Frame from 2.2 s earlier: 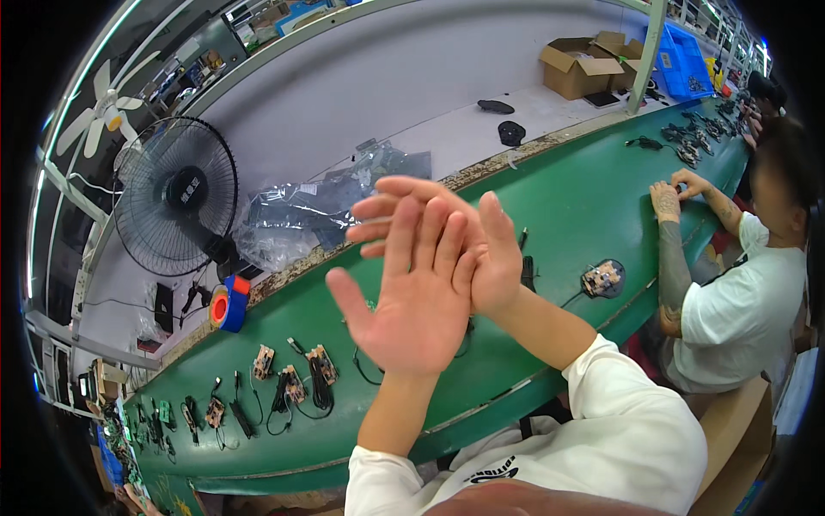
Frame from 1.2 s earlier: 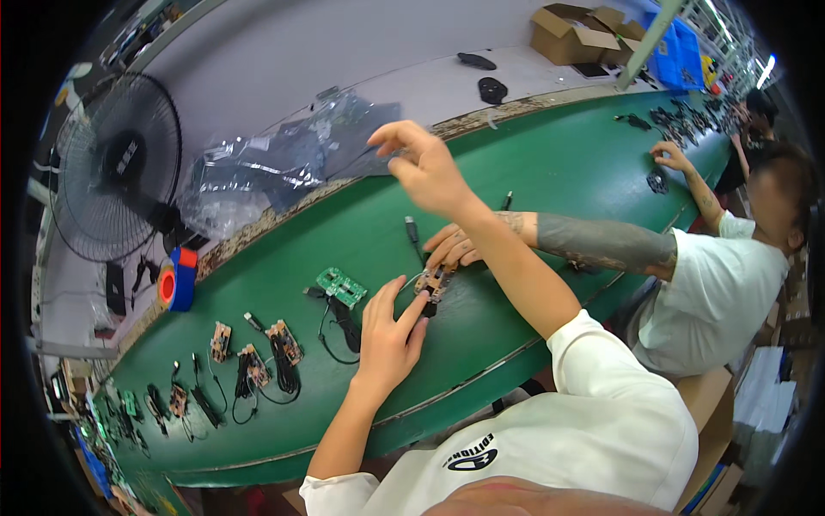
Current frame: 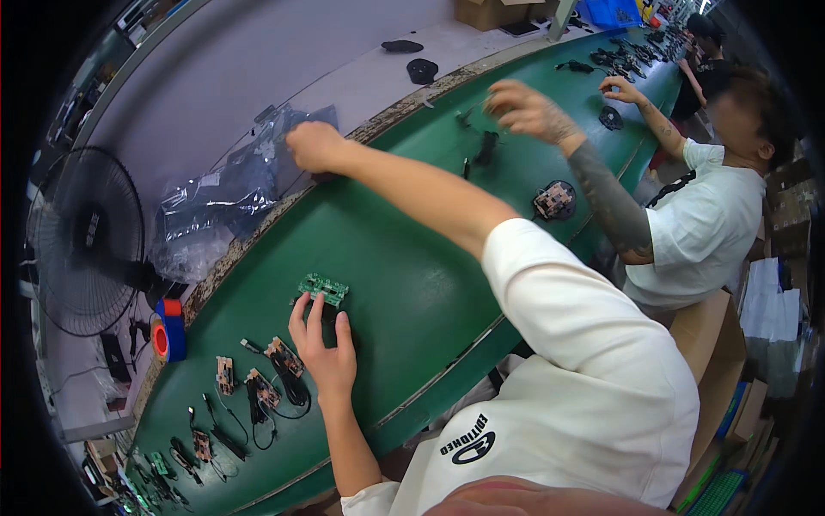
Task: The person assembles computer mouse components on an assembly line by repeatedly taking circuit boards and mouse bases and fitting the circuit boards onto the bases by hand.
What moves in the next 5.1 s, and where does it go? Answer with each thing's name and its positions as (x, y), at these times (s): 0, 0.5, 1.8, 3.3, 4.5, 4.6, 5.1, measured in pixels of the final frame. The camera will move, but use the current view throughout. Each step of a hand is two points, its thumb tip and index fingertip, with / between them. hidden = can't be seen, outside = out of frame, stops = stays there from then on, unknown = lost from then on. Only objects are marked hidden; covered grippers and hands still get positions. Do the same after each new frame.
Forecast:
black plastic mouse base: (421, 71) (411, 78) (428, 300) (441, 327) stops
circuit board with black USB cable: (324, 289) (324, 289) (324, 289) (314, 273) (332, 323) (352, 346) (379, 347)
small clear plastic lens: hidden hidden (466, 294) (438, 303) stops
left hand: (339, 318)/(320, 296) (437, 237)/(433, 206) (414, 320)/(401, 290) (378, 360)/(363, 344) (326, 369)/(339, 350) (318, 375)/(343, 365) (353, 369)/(368, 370)
right hand: (297, 154)/(297, 150) (415, 69)/(412, 66) (472, 289)/(472, 284) (326, 242)/(318, 217) (366, 387)/(361, 378) (382, 359)/(369, 344) (395, 333)/(378, 323)

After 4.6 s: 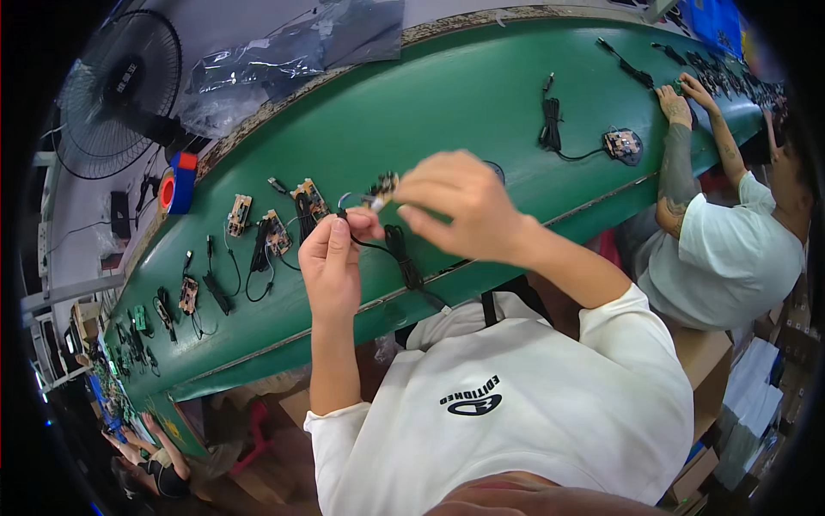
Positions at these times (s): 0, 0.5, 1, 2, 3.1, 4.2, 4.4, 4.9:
black plastic mouse base: (495, 173) (495, 173) (495, 173) (495, 173) (495, 173) (511, 181) (506, 172) (495, 166)
circuit board with black USB cable: (383, 191) (405, 211) (435, 223) (471, 272) (460, 179) (439, 178) (440, 175) (465, 202)
left hand: (335, 218)/(363, 215) (373, 222)/(387, 231) (400, 237)/(415, 233) (420, 216)/(421, 207) (429, 240)/(436, 216) (445, 215)/(451, 190) (448, 217)/(454, 188) (440, 203)/(454, 193)
right hand: (407, 219)/(399, 198) (423, 210)/(409, 195) (439, 239)/(423, 187) (479, 279)/(441, 217) (455, 188)/(448, 171) (450, 184)/(438, 167) (450, 184)/(437, 159) (481, 223)/(474, 204)

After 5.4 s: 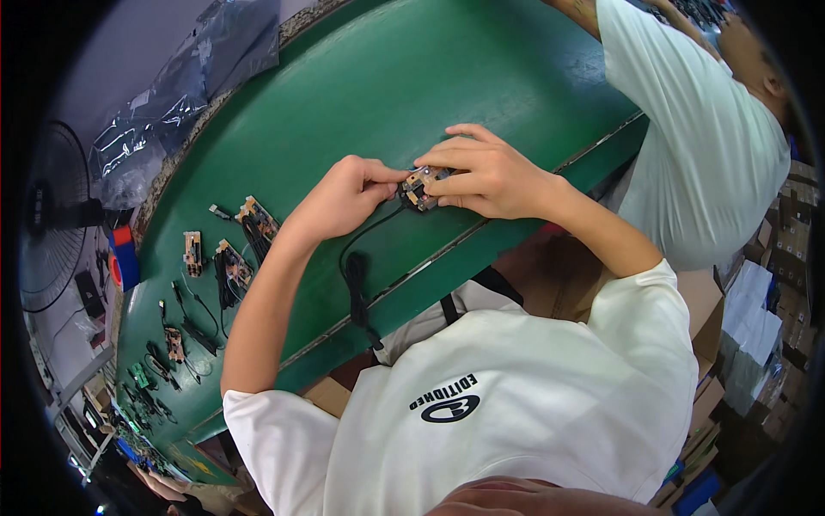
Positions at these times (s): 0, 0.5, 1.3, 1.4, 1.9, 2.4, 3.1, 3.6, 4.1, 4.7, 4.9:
black plastic mouse base: (432, 192) (431, 191) (437, 192) (440, 191) (452, 194) (453, 192) (448, 191) (451, 189) (438, 185) (444, 186) (448, 182)
circuit board with black USB cable: (421, 188) (422, 187) (422, 191) (422, 189) (453, 146) (432, 140) (412, 140) (403, 134) (437, 166) (435, 181) (437, 175)
left hand: (392, 189)/(409, 177) (397, 188)/(404, 175) (403, 200)/(399, 186) (404, 201)/(400, 186) (406, 199)/(406, 191) (408, 201)/(413, 177) (402, 204)/(409, 185) (406, 199)/(416, 169) (408, 196)/(410, 168) (411, 186)/(414, 156) (413, 189)/(421, 162)
right hand: (446, 203)/(429, 190) (441, 201)/(430, 190) (438, 203)/(432, 187) (439, 201)/(433, 186) (428, 177)/(464, 142) (422, 157)/(448, 126) (404, 159)/(429, 125) (404, 160)/(420, 124) (440, 183)/(429, 150) (461, 195)/(442, 179) (456, 191)/(441, 177)

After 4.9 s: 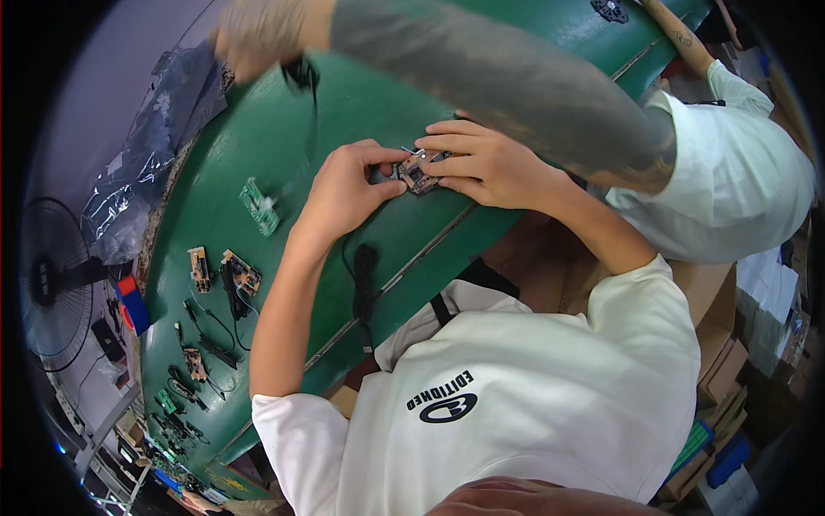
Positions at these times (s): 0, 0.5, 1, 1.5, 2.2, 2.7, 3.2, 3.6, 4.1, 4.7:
black plastic mouse base: (431, 178) (454, 180) (465, 183) (474, 169) (482, 178) (481, 156) (523, 65) stops
circuit board with black USB cable: (420, 170) (441, 171) (451, 174) (458, 169) (467, 169) (466, 154) (515, 60) stops
circuit board with black USB cable: (241, 272) (241, 272) (241, 272) (241, 272) (241, 272) (241, 272) (241, 272) (287, 242) (339, 228) (339, 228)
left hand: (399, 187)/(404, 158) (430, 193)/(418, 161) (434, 201)/(428, 164) (441, 198)/(433, 164) (457, 200)/(440, 159) (451, 215)/(431, 164) (292, 310)/(271, 300) (277, 316)/(247, 300) (268, 322)/(248, 310) (310, 349)/(295, 345)
right hand: (442, 184)/(424, 172) (465, 180)/(449, 161) (478, 176)/(469, 160) (477, 169)/(470, 152) (496, 163)/(487, 144) (482, 170)/(483, 140) (284, 265)/(253, 235) (318, 254)/(297, 237) outside outside

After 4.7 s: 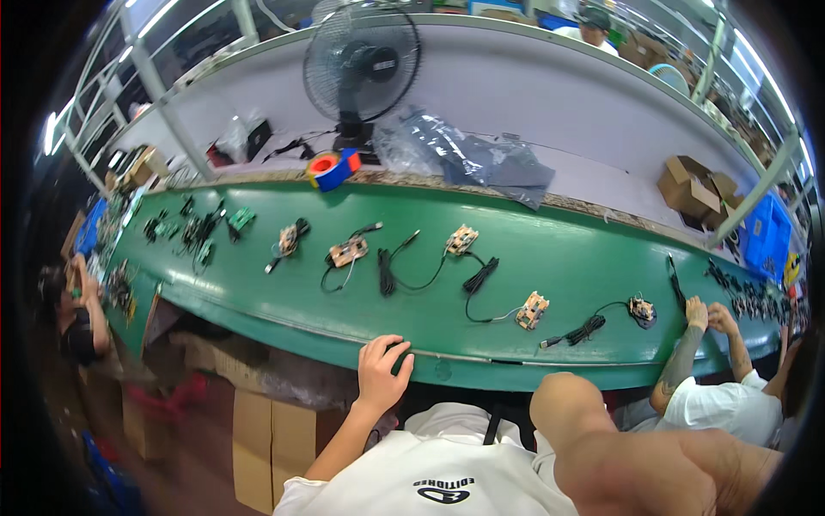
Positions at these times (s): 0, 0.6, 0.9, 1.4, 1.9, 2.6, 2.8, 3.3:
left hand: (411, 355)/(408, 340) (408, 350)/(410, 340) (390, 345)/(390, 334) (344, 343)/(327, 352) (344, 322)/(333, 332) (340, 321)/(332, 330) (331, 331)/(323, 340) (332, 339)/(326, 344)
right hand: outside outside (545, 368)/(541, 358) (494, 383)/(501, 383) (492, 367)/(499, 367) (593, 230)/(604, 224) (614, 198)/(633, 202) (537, 198)/(550, 182)

